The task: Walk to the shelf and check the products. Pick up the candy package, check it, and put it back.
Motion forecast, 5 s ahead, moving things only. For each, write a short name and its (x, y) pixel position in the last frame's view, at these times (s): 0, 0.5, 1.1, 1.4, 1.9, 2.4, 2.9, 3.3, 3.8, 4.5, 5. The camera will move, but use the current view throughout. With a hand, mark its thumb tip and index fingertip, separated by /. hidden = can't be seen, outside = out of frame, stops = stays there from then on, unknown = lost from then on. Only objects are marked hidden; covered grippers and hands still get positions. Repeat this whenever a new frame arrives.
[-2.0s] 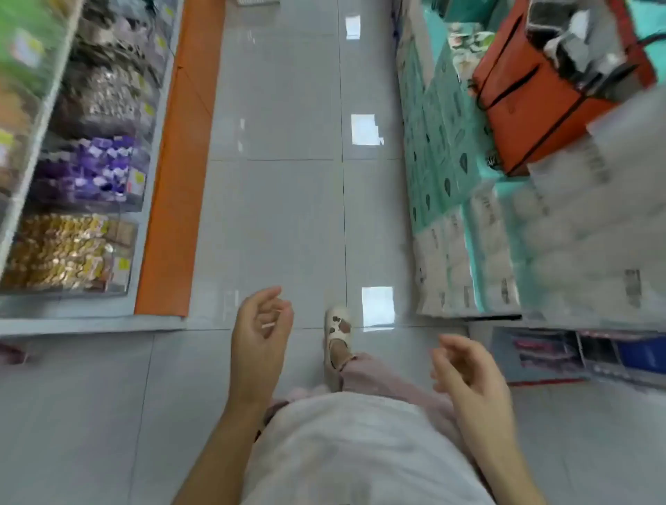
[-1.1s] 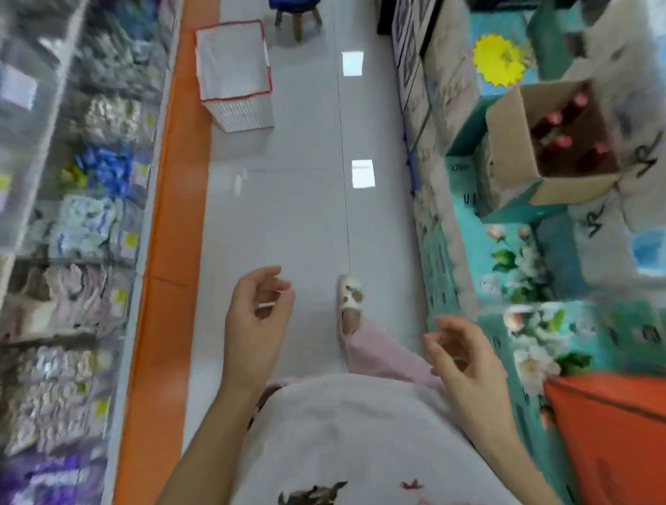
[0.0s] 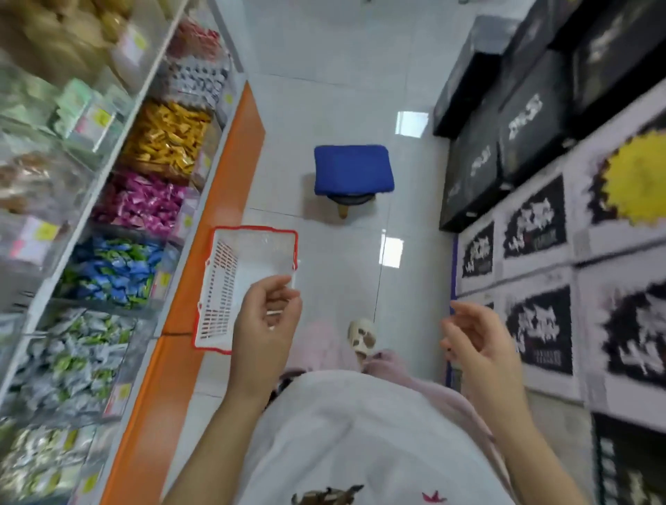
silver cartoon candy package: hidden hidden hidden (211, 99) (211, 99) (211, 99) (209, 90) (206, 76) (210, 80) (203, 81) (206, 85)
left hand: (294, 298)/(292, 277) (238, 36)/(228, 17) (216, 6)/outside (216, 67)/(206, 61) (206, 96)/(197, 90) (204, 95)/(195, 83) (203, 89)/(187, 82) (209, 80)/(206, 79) (224, 87)/(207, 81) (194, 89)/(192, 87) (201, 92)/(194, 78)
right hand: (443, 324)/(445, 305) (335, 20)/(326, 2) outside (234, 49)/(225, 50) (214, 85)/(208, 85) (208, 97)/(201, 96) (198, 86)/(202, 87) (195, 62)/(199, 65) (198, 60)/(203, 67) (202, 70)/(200, 68) (205, 79)/(201, 76)

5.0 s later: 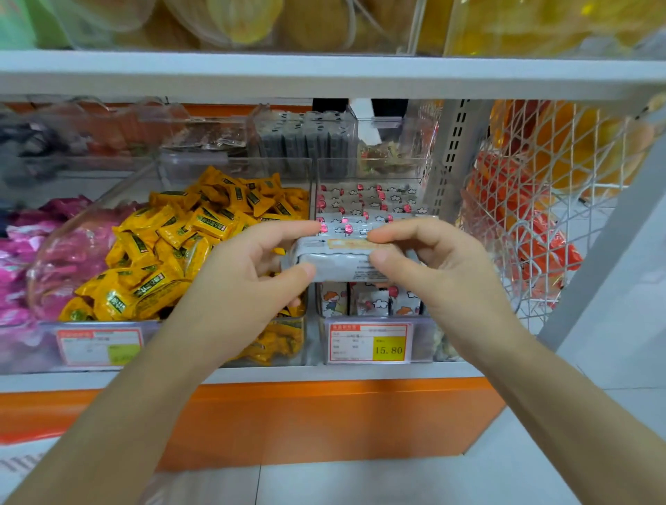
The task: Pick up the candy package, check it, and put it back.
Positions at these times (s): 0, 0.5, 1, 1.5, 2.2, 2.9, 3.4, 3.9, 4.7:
silver cartoon candy package: (338, 259) (346, 272) (343, 269) (336, 242) (380, 248) (330, 309) (335, 299) stops
silver cartoon candy package: hidden hidden hidden hidden hidden (329, 284) (329, 284) (369, 234) (359, 231)
left hand: (314, 260)/(329, 217) (322, 262)/(328, 260) (309, 245)/(331, 248) (305, 223)/(315, 242) (312, 245)/(325, 229) (311, 248)/(324, 234) (308, 247)/(323, 221) (321, 241)/(327, 216) (290, 216)/(308, 253)
right hand: (371, 254)/(367, 237) (370, 239)/(370, 254) (376, 238)/(377, 261) (390, 217)/(365, 228) (391, 229)/(400, 214) (347, 291)/(337, 307) (320, 271)/(326, 266) (420, 195)/(415, 205) (419, 212)/(409, 228)

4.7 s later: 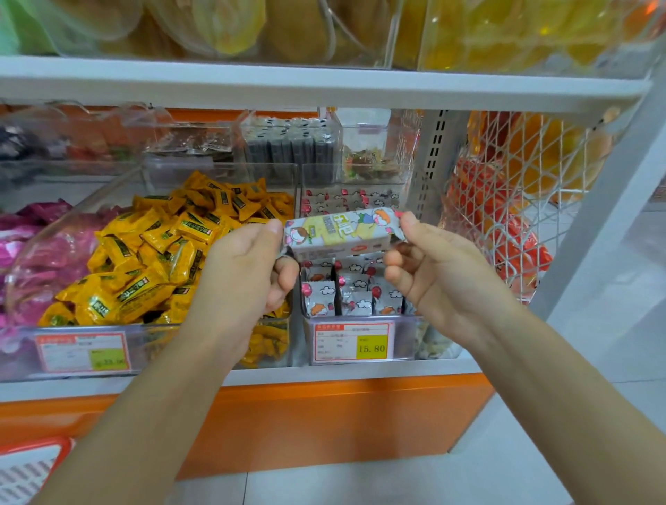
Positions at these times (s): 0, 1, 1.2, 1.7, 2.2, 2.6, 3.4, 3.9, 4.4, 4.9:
silver cartoon candy package: (340, 232) (347, 241) (352, 249) (342, 258) (341, 233) (345, 224) (346, 220) (337, 220) (382, 218) (336, 243)
left hand: (274, 218)/(292, 254) (299, 223)/(314, 202) (309, 235)/(323, 222) (301, 235)/(305, 256) (316, 237)/(320, 211) (315, 239)/(314, 210) (296, 237)/(291, 205) (283, 234)/(283, 204) (321, 265)/(320, 243) (323, 296)/(318, 304)
right hand: (397, 214)/(388, 230) (379, 230)/(371, 220) (382, 225)/(380, 233) (372, 229)/(369, 245) (377, 228)/(376, 202) (377, 248)/(397, 219) (387, 238)/(390, 206) (385, 239)/(385, 199) (411, 210)/(415, 192) (333, 239)/(338, 220)

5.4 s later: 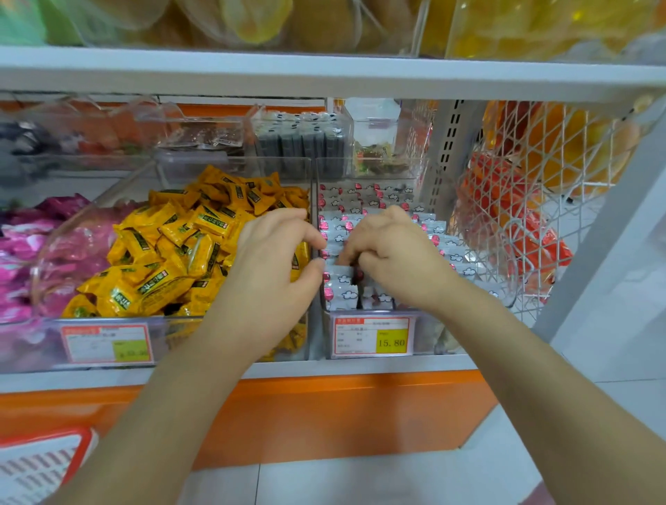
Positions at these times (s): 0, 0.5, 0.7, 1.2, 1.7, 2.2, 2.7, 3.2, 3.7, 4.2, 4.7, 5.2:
silver cartoon candy package: hidden (332, 258) (332, 258) (370, 214) (368, 212) (352, 219) (343, 220) (350, 231) (354, 241) (352, 235) (415, 202) (395, 214)
left hand: (320, 257)/(331, 246) (308, 247)/(323, 232) (307, 245)/(321, 226) (311, 238)/(316, 205) (315, 218)/(326, 205) (292, 205)/(300, 218) (282, 213)/(299, 204) (315, 214)/(324, 199) (336, 234)/(340, 218) (313, 215)/(329, 216) (350, 234)/(350, 206) (367, 254)/(347, 254)
right hand: (360, 251)/(334, 259) (324, 249)/(332, 250) (331, 245)/(340, 250) (409, 177)/(405, 181) (415, 199)/(415, 206) (407, 206)/(407, 214) (399, 217)/(404, 217) (391, 214)/(387, 203) (385, 212)/(381, 220) (378, 214)/(373, 195) (422, 198)/(438, 182) (418, 201)/(427, 198)

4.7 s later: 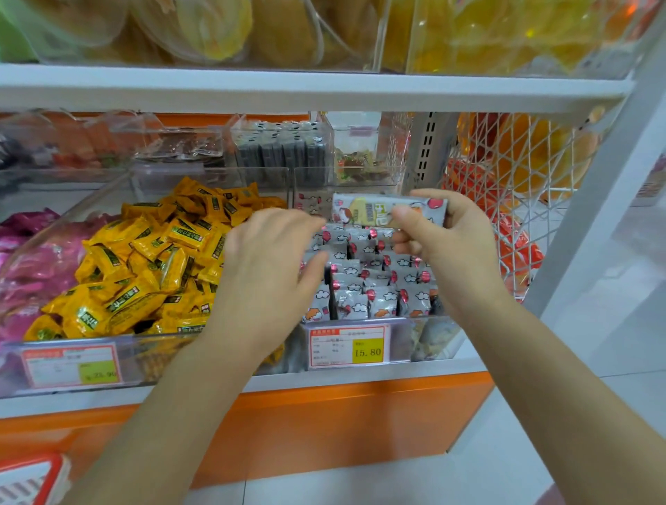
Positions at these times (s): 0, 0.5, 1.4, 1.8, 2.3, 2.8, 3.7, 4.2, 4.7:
silver cartoon candy package: (387, 211) (369, 224) (312, 268) stops
silver cartoon candy package: hidden hidden hidden (308, 253) (355, 199) (331, 224) (338, 229) (344, 236) (351, 251)
left hand: (324, 245)/(324, 217) (342, 264)/(324, 264) (297, 259)/(299, 232) (286, 250)/(287, 214) (277, 228)/(282, 196) (268, 212)/(283, 225) (279, 228)/(293, 216) (289, 229)/(310, 204) (320, 241)/(331, 220)
right hand: (393, 207)/(409, 191) (391, 210)/(401, 207) (321, 250)/(306, 257) (305, 241)/(308, 235) (401, 171)/(402, 174) (376, 227)/(372, 225) (387, 230)/(383, 212) (380, 231)/(368, 213) (378, 226)/(381, 241)

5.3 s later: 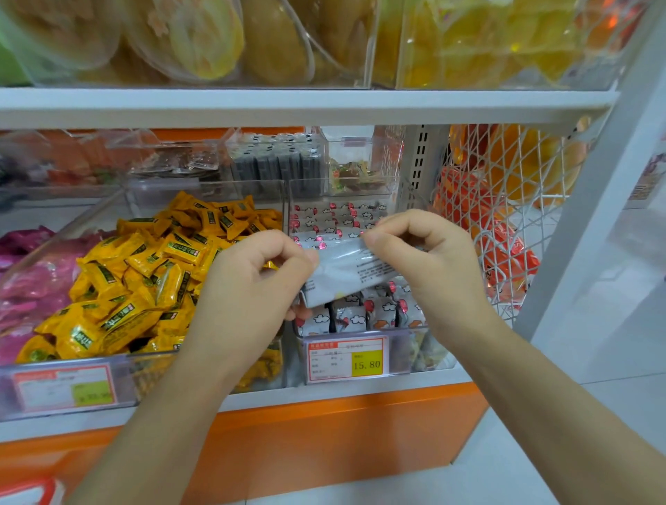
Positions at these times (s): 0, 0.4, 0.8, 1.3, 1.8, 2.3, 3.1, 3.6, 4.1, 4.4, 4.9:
silver cartoon candy package: (346, 271) (356, 255) (357, 231) (312, 254) (304, 264) (304, 264) (304, 264) (304, 264) hidden hidden hidden
silver cartoon candy package: hidden hidden hidden hidden (306, 246) (324, 217) (327, 234) (326, 236) (336, 239) (328, 250) (337, 266)
left hand: (310, 250)/(312, 273) (338, 267)/(343, 243) (319, 253)/(297, 210) (291, 261)/(288, 215) (275, 256)/(288, 217) (272, 251)/(281, 214) (258, 214)/(283, 230) (266, 224)/(288, 251) (287, 254)/(308, 212) (294, 236)/(306, 223) (311, 256)/(301, 273)
right hand: (365, 238)/(366, 247) (387, 221)/(373, 245) (385, 220)/(379, 220) (299, 253)/(307, 239) (306, 228)/(301, 233) (340, 183)/(339, 189) (374, 244)/(370, 233) (375, 251)/(381, 240) (377, 238)/(385, 232) (369, 238)/(365, 223) (368, 235)/(372, 251)

